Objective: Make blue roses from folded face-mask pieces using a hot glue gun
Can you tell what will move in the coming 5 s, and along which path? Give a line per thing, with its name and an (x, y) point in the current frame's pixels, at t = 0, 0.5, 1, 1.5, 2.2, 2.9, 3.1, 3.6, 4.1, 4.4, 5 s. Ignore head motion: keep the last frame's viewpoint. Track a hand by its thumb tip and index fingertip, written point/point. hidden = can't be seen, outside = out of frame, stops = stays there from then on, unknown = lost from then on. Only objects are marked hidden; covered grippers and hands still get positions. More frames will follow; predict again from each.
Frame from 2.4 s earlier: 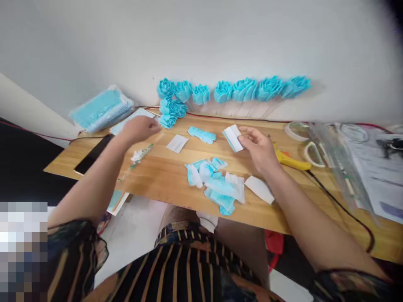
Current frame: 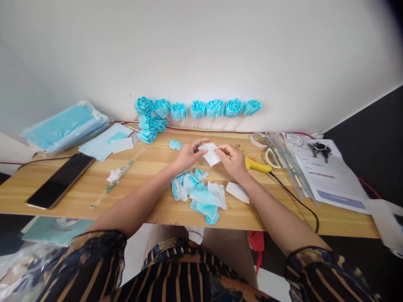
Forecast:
white folded mask piece with blue stripe: (210, 154) (211, 154) (206, 148) (208, 155) (210, 154) (211, 155) (192, 136) (119, 151) stops
blue and white layered mask piece: (238, 192) (238, 192) (238, 192) (238, 192) (238, 192) (238, 192) (238, 192) (238, 192) (234, 191) (237, 164) (211, 150)
left hand: (207, 151)/(210, 142) (207, 151)/(206, 153) (204, 145)/(203, 148) (206, 151)/(209, 147) (208, 147)/(208, 149) (210, 149)/(206, 152) (188, 129)/(185, 135) (121, 130)/(116, 114) (173, 157)/(178, 164) (200, 155)/(206, 160) (207, 148)/(203, 153)
right hand: (216, 150)/(216, 153) (217, 150)/(215, 148) (216, 152)/(217, 139) (221, 153)/(219, 154) (218, 150)/(215, 141) (220, 149)/(218, 140) (224, 146)/(223, 136) (228, 142)/(223, 133) (236, 196)/(226, 177) (235, 170)/(231, 151) (211, 151)/(205, 135)

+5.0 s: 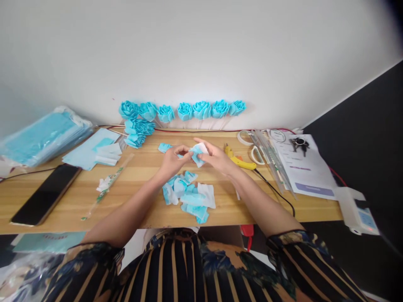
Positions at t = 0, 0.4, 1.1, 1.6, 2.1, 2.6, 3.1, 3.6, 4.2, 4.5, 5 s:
left hand: (195, 153)/(192, 157) (192, 153)/(189, 155) (196, 157)/(193, 161) (193, 152)/(188, 155) (192, 149)/(188, 153) (196, 155)/(188, 144) (194, 154)/(188, 143) (195, 154)/(188, 143) (199, 157)/(194, 145) (197, 159)/(194, 144) (195, 163)/(196, 147)
right hand: (199, 155)/(193, 139) (209, 146)/(206, 141) (207, 148)/(206, 151) (215, 140)/(207, 138) (203, 152)/(201, 141) (200, 154)/(198, 141) (203, 152)/(202, 135) (206, 151)/(201, 138) (199, 157)/(196, 143) (199, 158)/(195, 145) (200, 163)/(195, 145)

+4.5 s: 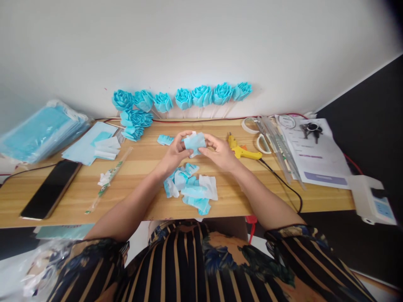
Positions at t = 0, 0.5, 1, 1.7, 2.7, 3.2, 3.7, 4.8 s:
blue and white layered mask piece: (195, 143) (195, 147) (194, 146) (202, 147) (202, 146) (199, 151) (198, 149) (198, 148)
left hand: (197, 151)/(193, 134) (195, 155)/(195, 138) (194, 155)/(197, 136) (196, 148)/(195, 133) (187, 138)/(187, 148) (192, 146)/(193, 148) stops
right hand: (199, 149)/(194, 135) (199, 154)/(194, 135) (200, 152)/(193, 139) (202, 145)/(203, 143) (205, 138)/(207, 144) (199, 145)/(201, 149) (199, 145)/(200, 148) (202, 143)/(202, 145)

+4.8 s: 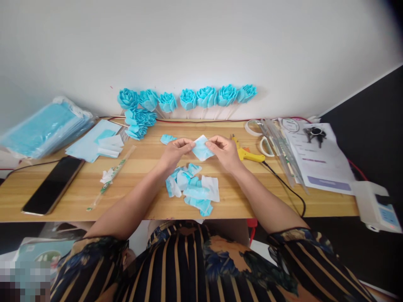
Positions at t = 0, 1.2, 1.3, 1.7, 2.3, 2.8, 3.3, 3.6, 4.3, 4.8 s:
left hand: (197, 144)/(194, 147) (196, 144)/(198, 141) (198, 145)/(199, 142) (199, 143)/(200, 143) (199, 146)/(199, 140) (200, 146)/(201, 144) (203, 149)/(200, 147) (202, 145)/(202, 144) (198, 148)/(196, 130) (206, 152)/(203, 154)
right hand: (206, 143)/(206, 146) (215, 136)/(208, 131) (211, 137)/(205, 136) (204, 143)/(209, 148) (215, 147)/(204, 142) (210, 149)/(209, 149) (210, 148)/(212, 143) (211, 148)/(210, 136) (207, 153)/(204, 139) (207, 152)/(207, 142)

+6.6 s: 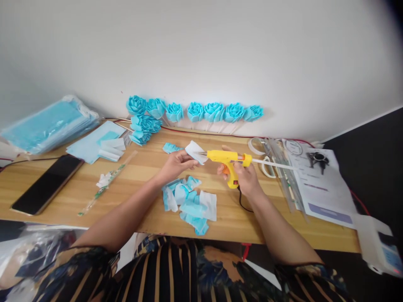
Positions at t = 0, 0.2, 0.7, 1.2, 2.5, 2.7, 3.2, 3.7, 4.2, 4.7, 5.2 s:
blue and white layered mask piece: (196, 153) (198, 155) (198, 155) (197, 155) (184, 144) (185, 145) (197, 154) (195, 152) (196, 155) (193, 152) (197, 156)
yellow hot glue gun: (228, 160) (227, 161) (227, 161) (225, 161) (231, 152) (226, 162) (240, 175) stops
left hand: (201, 163)/(200, 159) (203, 167)/(201, 162) (203, 166)/(200, 162) (202, 167)/(201, 162) (187, 146)/(186, 152) (188, 147)/(182, 155) (200, 160)/(190, 165) (192, 150)/(191, 157) (195, 153)/(193, 157) (195, 153)/(192, 155) (198, 157)/(194, 159)
right hand: (231, 161)/(218, 153) (231, 161)/(218, 153) (230, 161)/(217, 153) (228, 162)/(216, 152) (227, 161)/(226, 144) (231, 168)/(226, 152) (198, 165)/(200, 139) (204, 160)/(204, 142) (203, 163)/(196, 164) (205, 162)/(200, 160) (204, 160)/(203, 148)

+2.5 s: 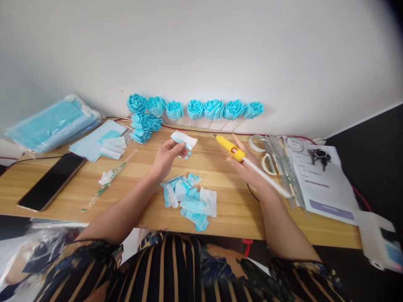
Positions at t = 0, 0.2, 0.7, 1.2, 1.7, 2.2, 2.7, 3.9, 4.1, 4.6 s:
blue and white layered mask piece: (184, 141) (185, 142) (197, 151) (195, 150) (196, 152) (193, 149) (197, 154) (194, 150) (194, 152) (196, 154)
yellow hot glue gun: (230, 148) (226, 159) (239, 171) stops
left hand: (187, 143)/(186, 150) (188, 144)/(183, 152) (200, 157)/(190, 162) (192, 147)/(191, 154) (195, 150)/(193, 154) (194, 150)/(192, 152) (198, 153)/(195, 156) (196, 152)/(193, 158) (196, 152)/(193, 158) (200, 157)/(195, 163)
right hand: (227, 158)/(226, 141) (232, 166)/(226, 149) (198, 162)/(200, 137) (204, 157)/(204, 140) (203, 160)/(196, 161) (205, 159)/(200, 157) (204, 157)/(203, 145) (212, 154)/(210, 138) (208, 161)/(200, 146) (203, 160)/(201, 161)

